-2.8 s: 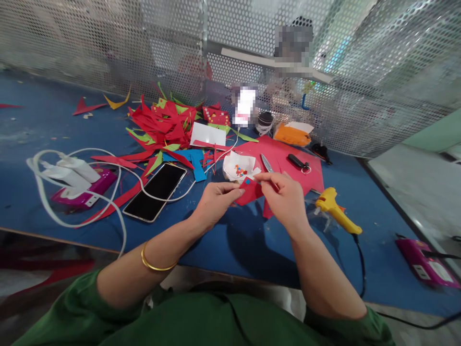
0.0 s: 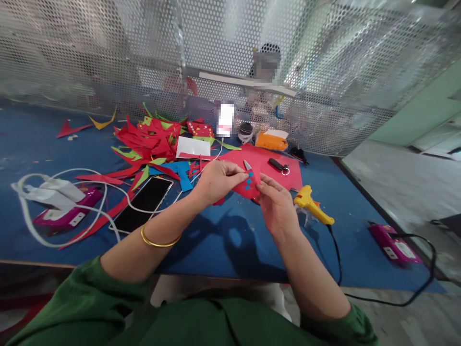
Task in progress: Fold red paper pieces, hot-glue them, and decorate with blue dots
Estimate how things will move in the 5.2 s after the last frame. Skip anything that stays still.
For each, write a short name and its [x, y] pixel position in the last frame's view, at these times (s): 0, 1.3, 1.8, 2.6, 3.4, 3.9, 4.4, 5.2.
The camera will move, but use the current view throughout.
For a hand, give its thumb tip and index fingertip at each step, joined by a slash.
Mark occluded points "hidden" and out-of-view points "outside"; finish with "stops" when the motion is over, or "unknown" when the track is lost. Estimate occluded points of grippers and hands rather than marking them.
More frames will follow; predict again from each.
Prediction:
red paper cutout with blue dots: [242, 186] [236, 197] [237, 200] [237, 200] [237, 200] [237, 202] [228, 194] [233, 199]
left hand: [247, 174]/[246, 182] [253, 186]/[250, 192] [251, 189]/[248, 195] [251, 188]/[251, 193] [250, 189]/[249, 193] [251, 191]/[249, 196] [249, 180]/[247, 184] [252, 184]/[239, 194]
right hand: [256, 182]/[259, 175] [254, 190]/[254, 190] [264, 185]/[264, 190] [256, 191]/[256, 197] [262, 189]/[265, 185] [256, 190]/[258, 196] [281, 185]/[284, 189] [253, 193]/[262, 180]

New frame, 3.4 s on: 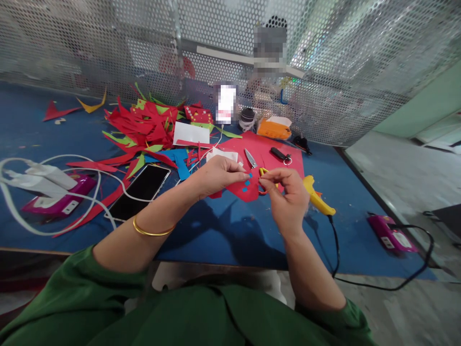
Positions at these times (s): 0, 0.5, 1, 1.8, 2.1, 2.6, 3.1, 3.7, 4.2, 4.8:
red paper cutout with blue dots: [237, 189] [237, 191] [228, 183] [233, 188] [233, 187] [237, 177] [238, 180] [239, 181] [238, 178] [240, 183]
left hand: [251, 178]/[250, 182] [252, 180]/[250, 185] [251, 168]/[248, 173] [253, 173]/[239, 183] [252, 171]/[244, 182] [254, 185]/[251, 187] [254, 187]/[250, 191] [256, 189]/[250, 192] [252, 187]/[247, 191] [255, 192]/[251, 195]
right hand: [263, 178]/[267, 174] [258, 179]/[259, 186] [285, 173]/[286, 179] [254, 182]/[263, 169] [258, 181]/[261, 171] [264, 176]/[269, 169] [258, 183]/[257, 184] [261, 184]/[262, 191] [289, 179]/[286, 189] [260, 186]/[258, 190]

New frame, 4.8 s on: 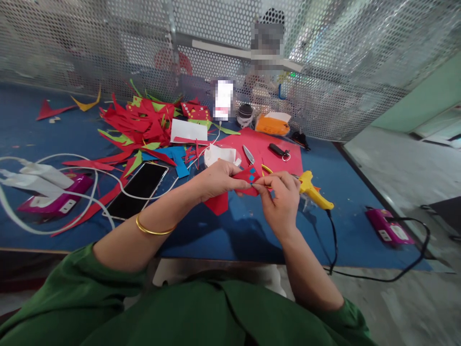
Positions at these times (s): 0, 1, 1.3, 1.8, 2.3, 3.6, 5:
red paper cutout with blue dots: [238, 179] [238, 180] [240, 182] [251, 167] [240, 165] [247, 176] [245, 173]
yellow hot glue gun: [312, 190] [312, 190] [312, 190] [312, 190] [312, 190] [313, 196] [237, 191]
left hand: [252, 188]/[249, 191] [252, 188]/[247, 192] [252, 171]/[247, 173] [222, 166]/[217, 175] [228, 175]/[221, 178] [231, 182]/[229, 184] [229, 182]/[231, 182]
right hand: [257, 182]/[256, 186] [266, 180]/[274, 170] [266, 173]/[273, 166] [286, 165]/[295, 163] [312, 181]/[319, 171] [298, 202]/[294, 198] [239, 213]/[242, 210]

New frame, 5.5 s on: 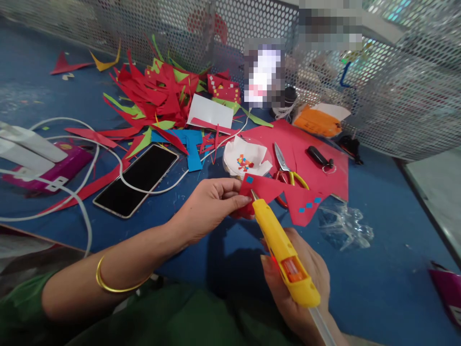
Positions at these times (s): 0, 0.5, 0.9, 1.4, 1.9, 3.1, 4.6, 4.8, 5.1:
yellow hot glue gun: [283, 252] [283, 252] [283, 251] [284, 251] [284, 250] [285, 251] [311, 276] hidden hidden
right hand: [264, 253]/[266, 249] [264, 250]/[267, 251] [263, 251]/[268, 252] [265, 251]/[269, 252] [265, 249]/[272, 255] [266, 250]/[276, 261] [284, 273]/[275, 269] [336, 279]/[302, 265] [381, 240]/[364, 235]

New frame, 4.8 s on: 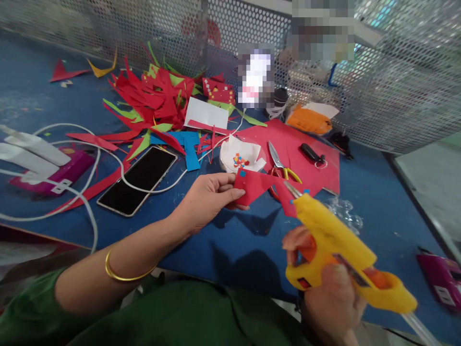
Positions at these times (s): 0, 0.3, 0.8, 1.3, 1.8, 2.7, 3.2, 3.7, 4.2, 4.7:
red paper cutout with blue dots: [273, 185] [273, 182] [273, 185] [278, 200] [278, 208] [278, 212] [276, 207] [269, 192] [270, 202] [271, 209]
yellow hot glue gun: [341, 252] [430, 245] [367, 221] [365, 229] stops
small blue dot: hidden hidden hidden hidden hidden hidden hidden [277, 178] [269, 200] [271, 202]
left hand: [255, 191]/[253, 188] [256, 190]/[249, 185] [255, 191]/[249, 186] [255, 203]/[256, 201] [253, 209]/[256, 210] [249, 210]/[262, 207] [247, 205]/[258, 203] [253, 198]/[252, 196] [260, 205]/[258, 200] [260, 210]/[258, 202]
right hand: [322, 259]/[294, 250] [364, 225]/[350, 222] [349, 219]/[354, 221] [354, 219]/[357, 209] [248, 152]/[244, 158] [242, 155]/[243, 158] [249, 140]/[246, 145] [281, 173]/[277, 180] [273, 198]/[272, 205] [276, 198]/[274, 204]

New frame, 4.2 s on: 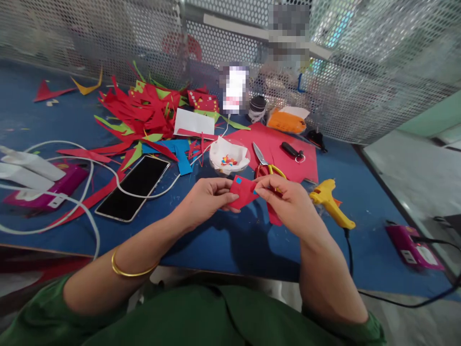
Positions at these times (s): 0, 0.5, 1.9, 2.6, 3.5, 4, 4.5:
small blue dot: [254, 191] [256, 193] [242, 192] [244, 195] [252, 192] [244, 195] [243, 193]
left hand: [246, 196]/[245, 193] [248, 200]/[246, 195] [245, 193]/[242, 196] [245, 197]/[243, 198] [245, 192]/[236, 189] [244, 194]/[244, 195] [243, 194]/[244, 196]
right hand: [257, 189]/[257, 196] [260, 189]/[259, 195] [257, 186]/[253, 187] [249, 191]/[250, 195] [257, 190]/[257, 195] [251, 192]/[250, 198] [250, 190]/[250, 197]

